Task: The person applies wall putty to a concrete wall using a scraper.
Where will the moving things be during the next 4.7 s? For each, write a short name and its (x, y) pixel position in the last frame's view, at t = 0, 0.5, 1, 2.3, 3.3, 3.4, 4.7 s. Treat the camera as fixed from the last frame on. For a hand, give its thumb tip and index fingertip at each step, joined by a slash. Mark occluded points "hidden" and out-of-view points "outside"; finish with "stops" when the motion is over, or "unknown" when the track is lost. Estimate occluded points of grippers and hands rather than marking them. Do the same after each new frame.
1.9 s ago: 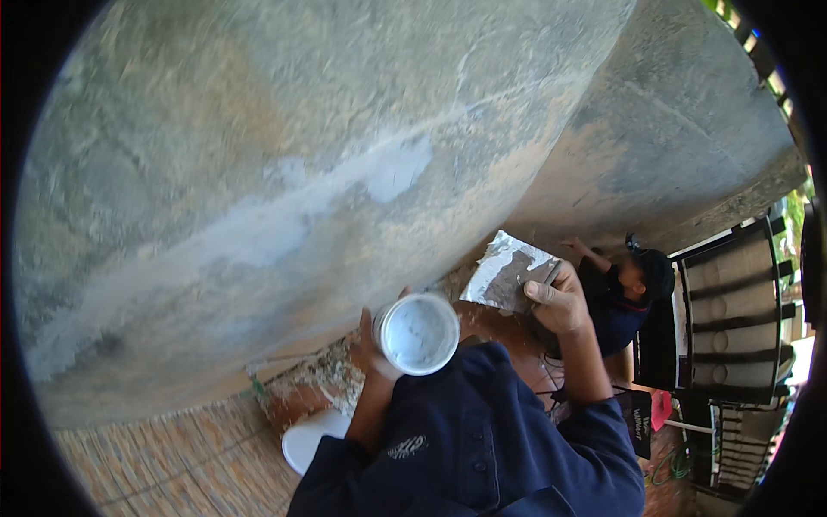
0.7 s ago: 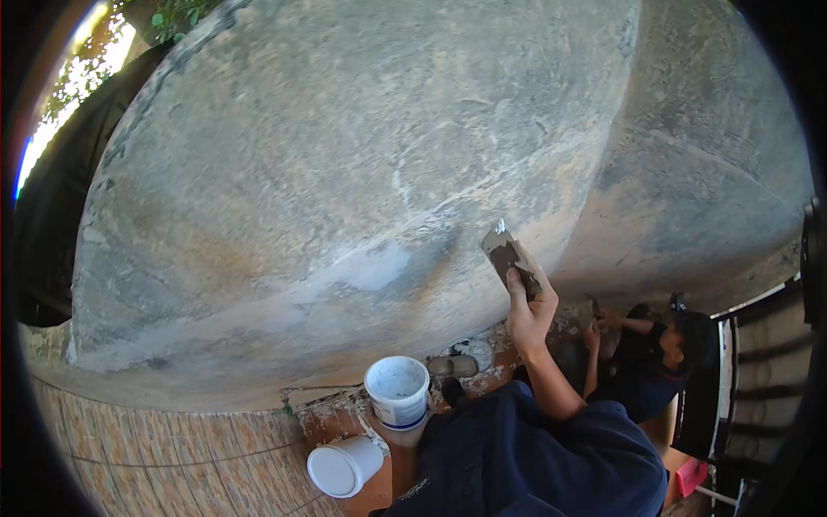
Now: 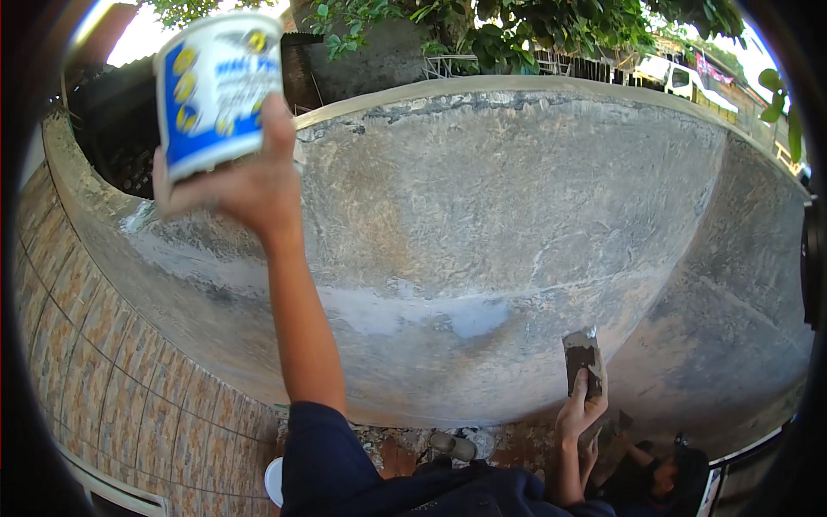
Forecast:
white and blue wall putty tub: (220, 93) (250, 96) (231, 94) (247, 90) (262, 86) (262, 87) hidden
flat metal putty scraper: (583, 361) (582, 372) (531, 367) (477, 360) (509, 312) (492, 323) (559, 316)
left hand: (273, 91)/(174, 147) (300, 106)/(215, 135) (248, 120)/(225, 110) (249, 104)/(212, 107) (262, 108)/(222, 108) stops
right hand: (581, 374)/(593, 356) (583, 382)/(591, 365) (531, 381)/(543, 362) (478, 383)/(480, 353) (504, 344)/(509, 311) (486, 346)/(487, 317) (549, 330)/(560, 306)

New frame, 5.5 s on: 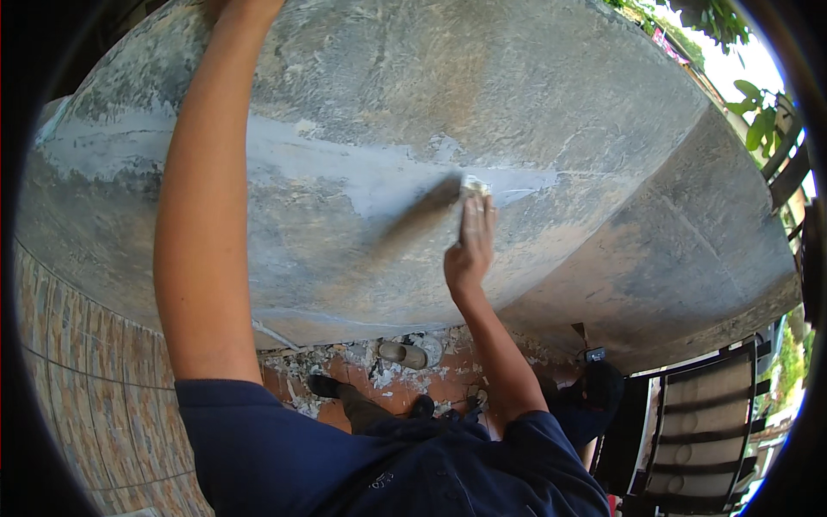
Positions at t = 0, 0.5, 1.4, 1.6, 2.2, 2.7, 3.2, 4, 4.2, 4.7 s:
flat metal putty scraper: (474, 200) (507, 259) (537, 239) (500, 211) (577, 213) (398, 273) (543, 182) (533, 248) (570, 213) (397, 314)
right hand: (462, 235)/(458, 201) (506, 272)/(507, 247) (517, 252)/(528, 223) (490, 240)/(502, 201) (557, 222)/(569, 200) (406, 295)/(391, 269) (530, 200)/(541, 171) (534, 253)/(533, 242) (555, 228)/(563, 212) (405, 321)/(389, 298)

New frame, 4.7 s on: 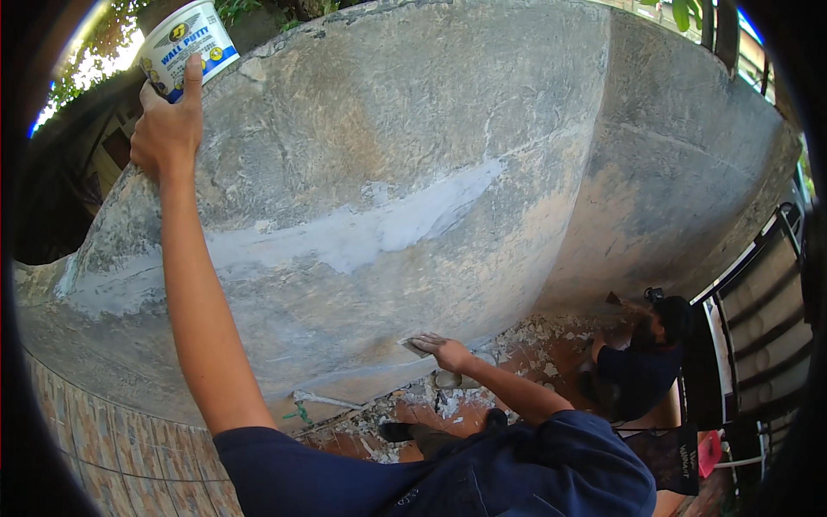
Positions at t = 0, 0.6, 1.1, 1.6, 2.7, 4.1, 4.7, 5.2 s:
flat metal putty scraper: (421, 345) (523, 185) (495, 261) (461, 205) (438, 322) (464, 186) (461, 297) (432, 246)
right hand: (431, 348)/(409, 334) (527, 201)/(525, 188) (513, 265)/(501, 244) (468, 230)/(465, 196) (458, 317)/(429, 308) (464, 215)/(467, 177) (469, 295)/(454, 278) (447, 268)/(431, 242)

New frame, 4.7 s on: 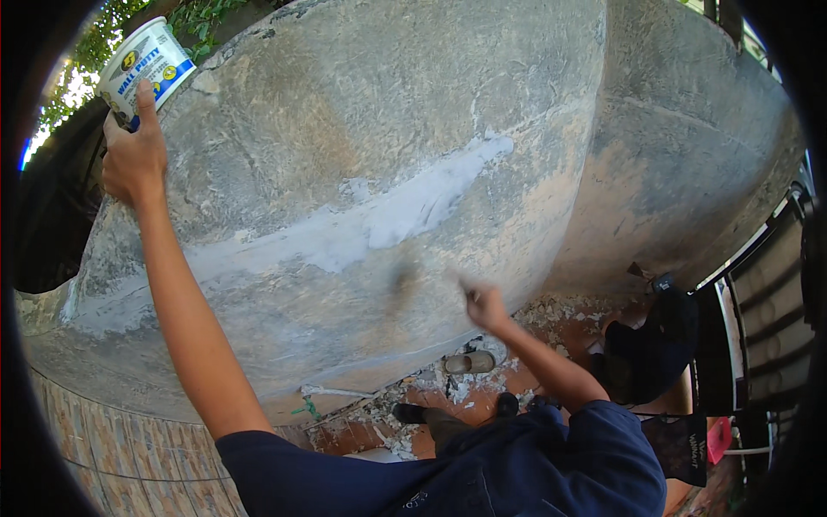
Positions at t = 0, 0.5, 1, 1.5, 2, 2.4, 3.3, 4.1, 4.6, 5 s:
white and blue wall putty tub: (145, 71) (147, 66) (144, 70) (155, 81) (150, 70) (148, 71) (152, 71) (150, 72) (149, 71) (134, 115)
flat metal putty scraper: (463, 287) (429, 235) (452, 297) (462, 344) (483, 337) (499, 319) (473, 235) (456, 229) (455, 275) (455, 172)
right hand: (471, 284)/(454, 267) (447, 257)/(427, 232) (461, 305)/(449, 299) (476, 327)/(466, 335) (503, 340)/(472, 340) (536, 311)/(487, 311) (473, 250)/(469, 226) (449, 255)/(462, 210) (448, 293)/(451, 262) (449, 208)/(459, 160)

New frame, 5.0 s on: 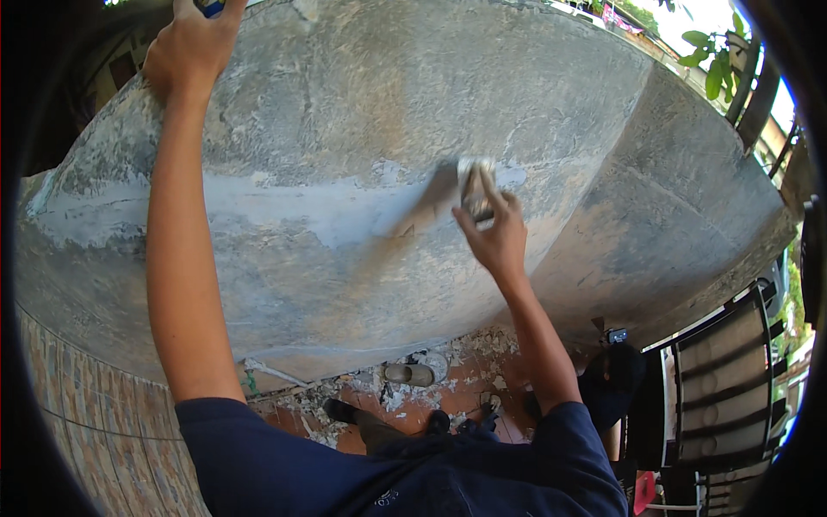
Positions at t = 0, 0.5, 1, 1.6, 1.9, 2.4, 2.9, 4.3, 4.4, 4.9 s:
white and blue wall putty tub: (211, 5) (232, 5) hidden hidden hidden hidden hidden outside stops
flat metal putty scraper: (476, 187) (464, 307) (447, 246) (445, 182) (428, 271) (420, 183) (412, 314) (423, 256) (424, 233) (417, 207)
right hand: (460, 218)/(482, 177) (457, 309)/(468, 289) (435, 262)/(450, 229) (423, 221)/(445, 176) (415, 288)/(428, 260) (398, 226)/(428, 175) (401, 328)/(413, 295) (420, 298)/(421, 256) (405, 265)/(427, 225) (403, 238)/(416, 201)

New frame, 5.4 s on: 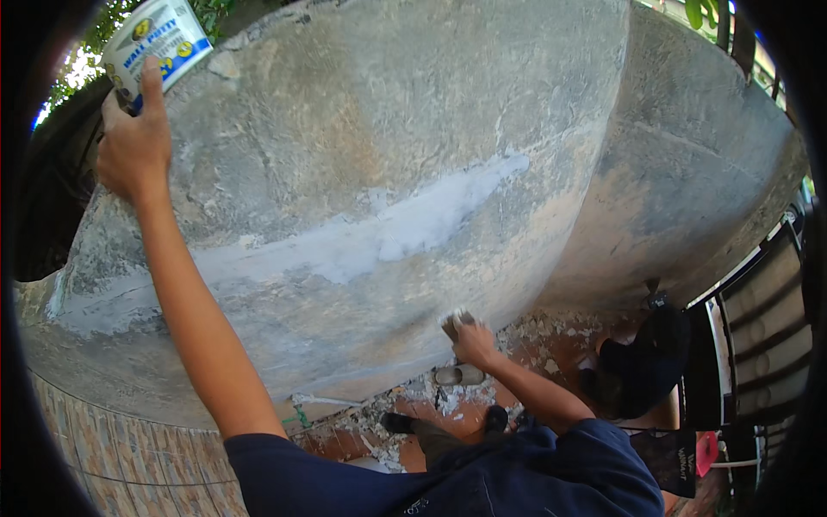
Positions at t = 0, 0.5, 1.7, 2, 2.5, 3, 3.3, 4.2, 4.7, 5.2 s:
white and blue wall putty tub: (155, 48) (157, 55) (163, 56) (132, 88) (130, 81) (128, 75) (138, 62) (170, 61) (153, 31) (205, 5)
flat metal putty scraper: (459, 326) (403, 267) (471, 243) (458, 211) (429, 240) (421, 291) (427, 262) (496, 331) (519, 246) outside
left hand: (152, 67)/(110, 98) (160, 65)/(120, 93) (159, 63)/(119, 93) (148, 65)/(107, 90) (146, 69)/(115, 93) (151, 60)/(116, 87) (150, 69)/(116, 96) (156, 57)/(103, 87) (201, 33)/(138, 27) (227, 55)/outside
right hand: (448, 336)/(447, 307) (403, 292)/(400, 257) (458, 273)/(469, 229) (447, 239)/(461, 196) (415, 274)/(434, 226) (412, 311)/(420, 280) (415, 287)/(433, 249) (510, 331)/(484, 328) (612, 229)/(511, 211) outside

